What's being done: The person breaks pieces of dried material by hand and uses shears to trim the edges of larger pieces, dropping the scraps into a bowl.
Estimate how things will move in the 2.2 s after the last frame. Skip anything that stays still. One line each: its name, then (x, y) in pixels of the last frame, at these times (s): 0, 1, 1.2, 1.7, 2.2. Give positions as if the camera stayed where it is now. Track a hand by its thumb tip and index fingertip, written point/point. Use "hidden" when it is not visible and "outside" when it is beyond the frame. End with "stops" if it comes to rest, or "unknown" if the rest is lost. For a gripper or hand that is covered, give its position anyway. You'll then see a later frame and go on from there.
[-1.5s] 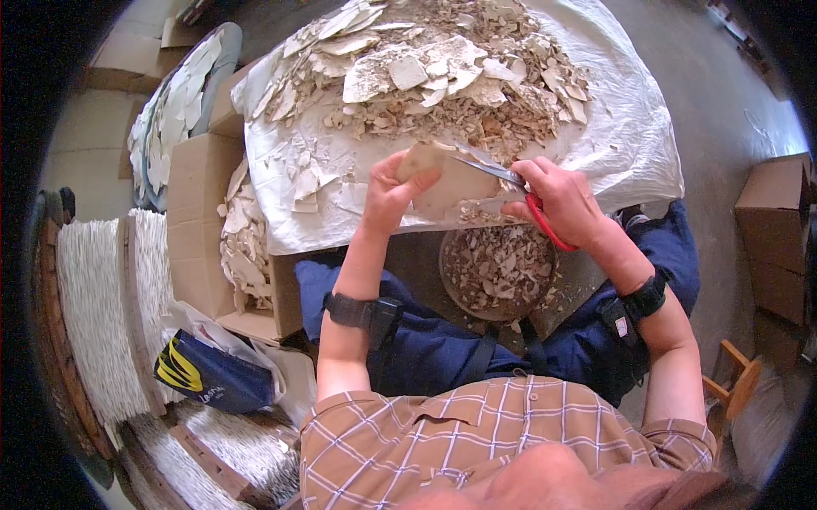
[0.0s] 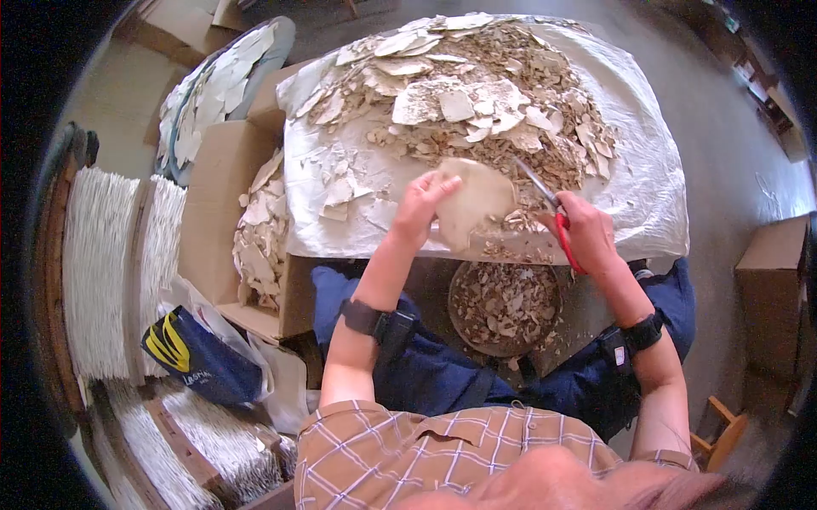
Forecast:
red-handled shears: (555, 209) (627, 207) (620, 205) (609, 224) hidden
left hand: (460, 185)/(465, 177) (311, 190)/(314, 178) (324, 186)/(326, 172) (330, 182)/(333, 169) (315, 192)/(321, 177)
right hand: (556, 215)/(562, 206) (622, 216)/(628, 205) (619, 217)/(630, 206) (597, 206)/(606, 197) (535, 131)/(537, 112)

